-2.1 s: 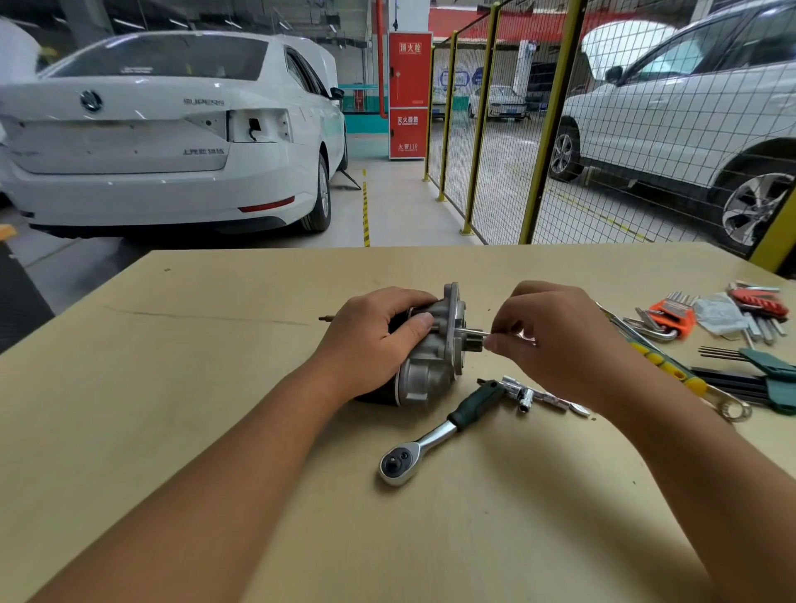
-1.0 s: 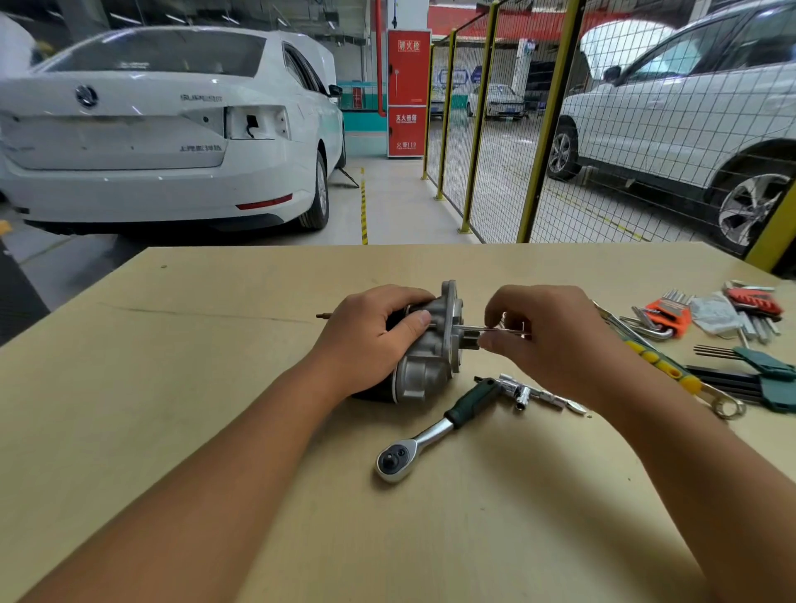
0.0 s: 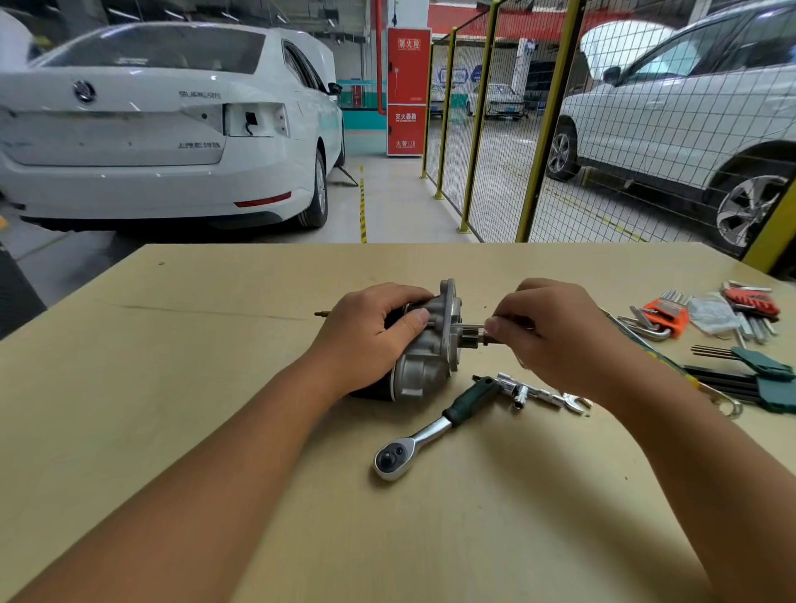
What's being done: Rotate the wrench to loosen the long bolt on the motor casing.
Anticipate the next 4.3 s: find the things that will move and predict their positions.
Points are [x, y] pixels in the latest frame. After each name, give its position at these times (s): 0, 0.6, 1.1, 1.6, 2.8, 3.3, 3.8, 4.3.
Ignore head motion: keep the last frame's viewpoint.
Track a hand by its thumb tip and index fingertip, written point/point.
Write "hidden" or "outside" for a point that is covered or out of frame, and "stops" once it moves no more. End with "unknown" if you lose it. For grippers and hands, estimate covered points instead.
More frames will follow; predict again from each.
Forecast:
right hand: [488, 319]/[490, 331] [484, 322]/[486, 333] [485, 340]/[490, 337] [487, 333]/[491, 339] [485, 324]/[484, 331] [482, 320]/[481, 328] [482, 328]/[486, 331] [494, 332]/[492, 333]

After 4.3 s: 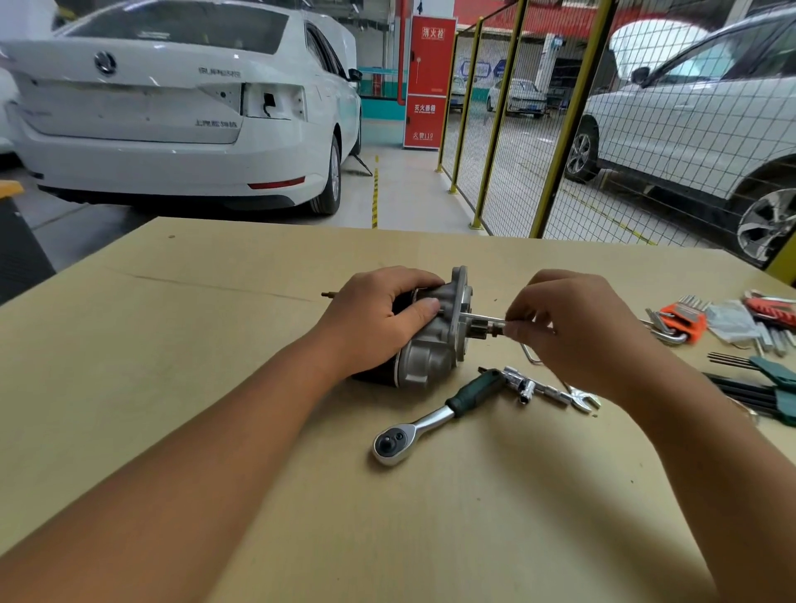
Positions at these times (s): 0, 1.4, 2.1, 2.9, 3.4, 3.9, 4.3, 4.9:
left hand: [432, 301]/[440, 280] [433, 302]/[440, 280] [434, 307]/[435, 297] [435, 307]/[438, 304] [440, 293]/[446, 278] stops

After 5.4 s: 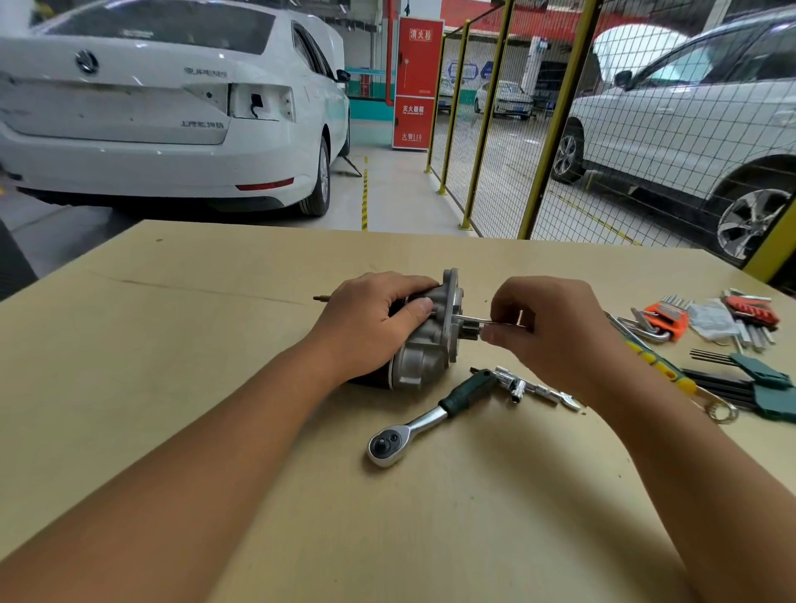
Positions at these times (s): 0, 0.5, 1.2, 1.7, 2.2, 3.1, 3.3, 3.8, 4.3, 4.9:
right hand: [480, 333]/[494, 325] [483, 326]/[487, 324] [480, 325]/[493, 327] [502, 312]/[496, 315] [494, 322]/[499, 324] [488, 313]/[489, 322] [481, 329]/[490, 328] [486, 316]/[489, 321] [492, 310]/[485, 315] [480, 318]/[482, 329]

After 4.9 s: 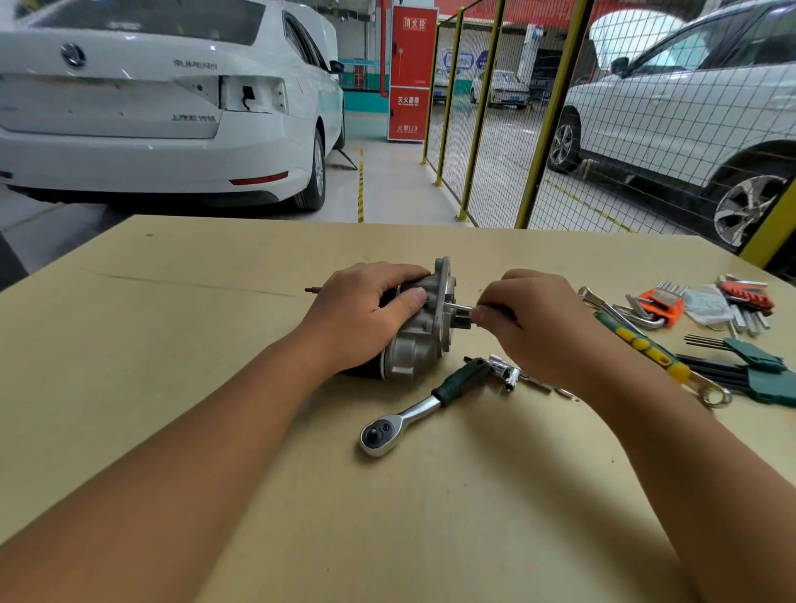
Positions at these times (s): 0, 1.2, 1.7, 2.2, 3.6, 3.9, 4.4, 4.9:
silver L-shaped hex key: [473, 310] [475, 311] [480, 312] [475, 306] [473, 289] [483, 288] [486, 278] [499, 300]
right hand: [473, 306]/[475, 317] [474, 310]/[475, 313] [478, 315]/[482, 314] [479, 297]/[478, 307] [475, 286]/[474, 300] [462, 297]/[464, 305] [470, 276]/[462, 305] [491, 269]/[483, 291]

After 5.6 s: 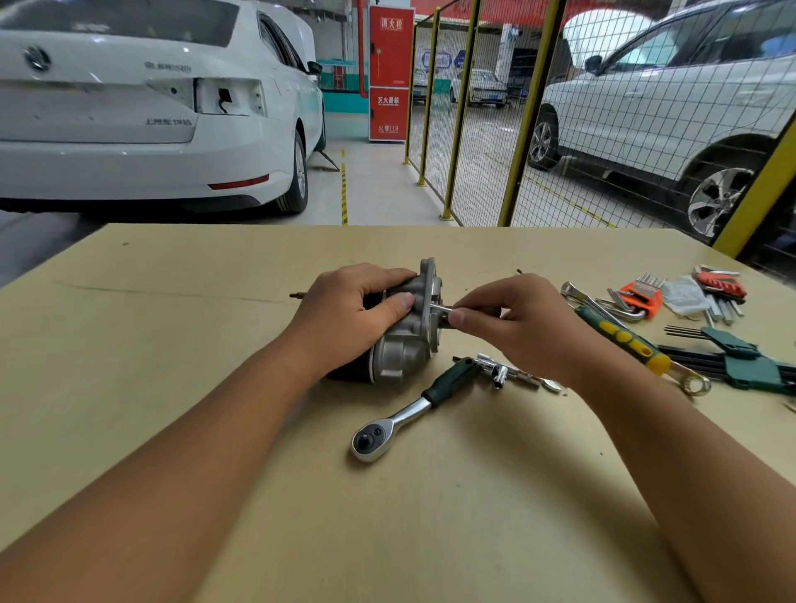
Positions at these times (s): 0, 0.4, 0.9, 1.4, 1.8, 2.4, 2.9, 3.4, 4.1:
right hand: [448, 312]/[449, 324] [454, 308]/[452, 320] [457, 306]/[457, 310] [467, 297]/[463, 306] [456, 306]/[462, 305] [453, 301]/[455, 302] [457, 304]/[470, 301] [460, 306]/[463, 313] [455, 292]/[456, 301]

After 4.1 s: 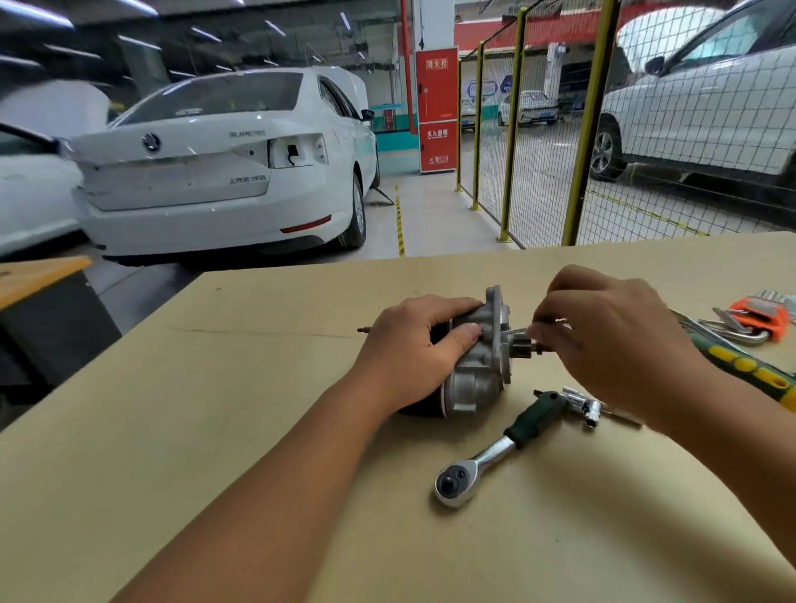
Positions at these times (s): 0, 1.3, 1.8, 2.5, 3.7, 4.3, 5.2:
silver L-shaped hex key: [525, 329] [468, 311] [466, 317] [470, 317] [466, 320] stops
grey and black starter motor: [454, 358] [408, 337] [410, 344] [409, 347] stops
left hand: [472, 327]/[476, 302] [415, 295]/[428, 284] [423, 306]/[429, 289] [426, 306]/[432, 288] [427, 314]/[431, 289] stops
right hand: [532, 322]/[532, 330] [473, 306]/[473, 313] [462, 314]/[473, 324] [467, 307]/[474, 319] [473, 322]/[473, 325] [467, 322]/[468, 324] [470, 314]/[479, 333]

